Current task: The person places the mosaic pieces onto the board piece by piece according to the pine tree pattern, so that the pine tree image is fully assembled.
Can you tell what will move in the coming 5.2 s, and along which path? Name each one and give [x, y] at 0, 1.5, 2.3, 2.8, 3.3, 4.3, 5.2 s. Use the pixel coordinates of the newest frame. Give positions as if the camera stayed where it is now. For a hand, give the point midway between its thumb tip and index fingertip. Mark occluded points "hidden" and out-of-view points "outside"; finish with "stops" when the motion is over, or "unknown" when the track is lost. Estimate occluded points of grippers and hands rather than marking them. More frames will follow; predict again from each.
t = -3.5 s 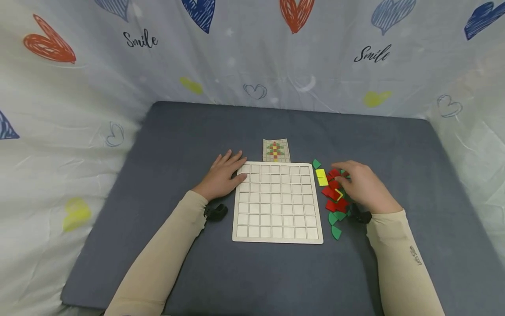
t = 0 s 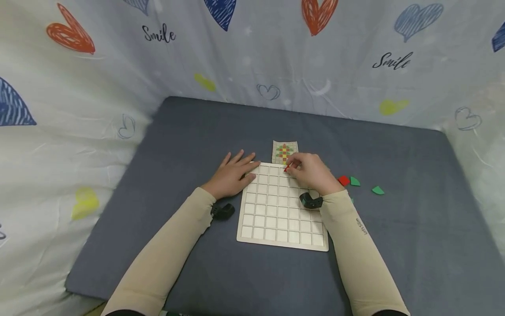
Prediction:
right hand: [284, 168] [280, 175] [282, 176] [290, 166] [309, 165] [338, 175] [339, 177]

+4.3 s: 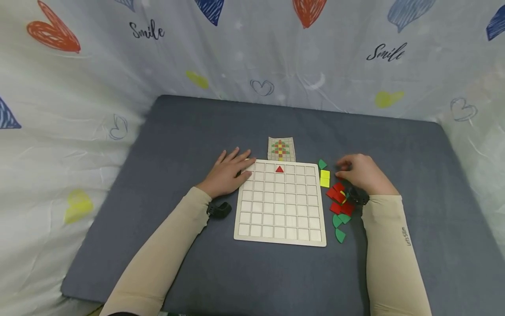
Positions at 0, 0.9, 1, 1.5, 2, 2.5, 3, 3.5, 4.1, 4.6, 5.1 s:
red square tile: [341, 174] [338, 173] [337, 172] [334, 164] [316, 161] [292, 170] [282, 171] [279, 178] stops
right hand: [334, 171] [334, 173] [334, 172] [330, 167] [314, 163] [290, 171] [282, 172] [277, 176] [277, 176] stops

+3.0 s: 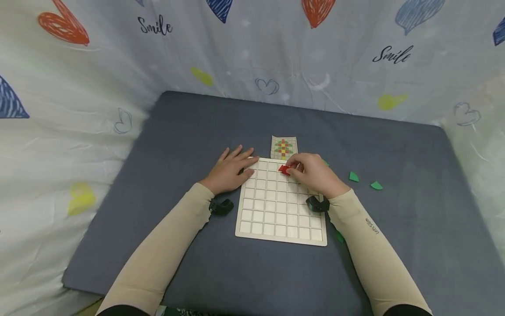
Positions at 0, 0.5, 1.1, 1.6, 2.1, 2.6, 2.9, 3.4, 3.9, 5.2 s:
right hand: [285, 171] [280, 175] [280, 175] [280, 176] [281, 179] [290, 173] [299, 167] [313, 163] [319, 162] [324, 163]

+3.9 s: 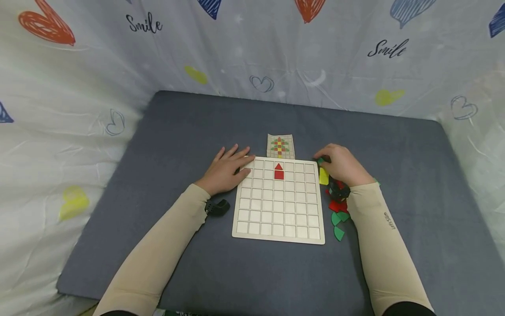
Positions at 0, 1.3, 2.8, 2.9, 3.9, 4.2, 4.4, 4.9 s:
green quarter-circle tile: [320, 162] [323, 160] [303, 161] [302, 163] [293, 170] [290, 174] stops
right hand: [316, 160] [320, 160] [305, 162] [303, 162] [293, 170] [290, 174] stops

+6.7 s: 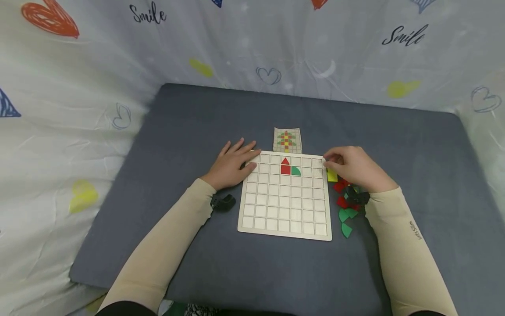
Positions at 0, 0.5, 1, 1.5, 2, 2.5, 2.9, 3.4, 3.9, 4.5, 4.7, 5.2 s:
green quarter-circle tile: hidden hidden hidden [358, 167] [355, 167] [351, 165] [348, 163] [341, 163] [331, 163] [312, 165] [308, 161] [287, 162]
right hand: [322, 162] [344, 159] [356, 164] [358, 169] [353, 168] [348, 167] [345, 164] [337, 162] [330, 162] [312, 164] [306, 160] [287, 159]

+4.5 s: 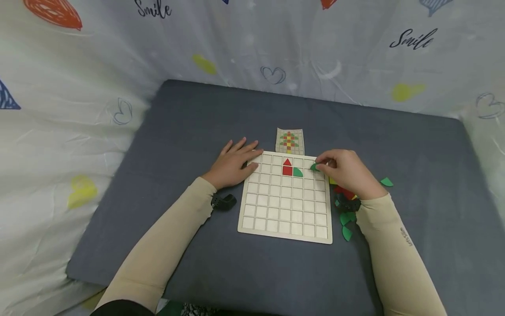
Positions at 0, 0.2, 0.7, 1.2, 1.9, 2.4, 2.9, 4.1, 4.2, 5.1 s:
green quarter-circle tile: [315, 167] [310, 163] [290, 163] [281, 165] [277, 170] stops
right hand: [315, 166] [309, 161] [290, 160] [280, 163] [276, 169] [275, 169] [275, 168] [274, 170] [274, 170] [288, 166]

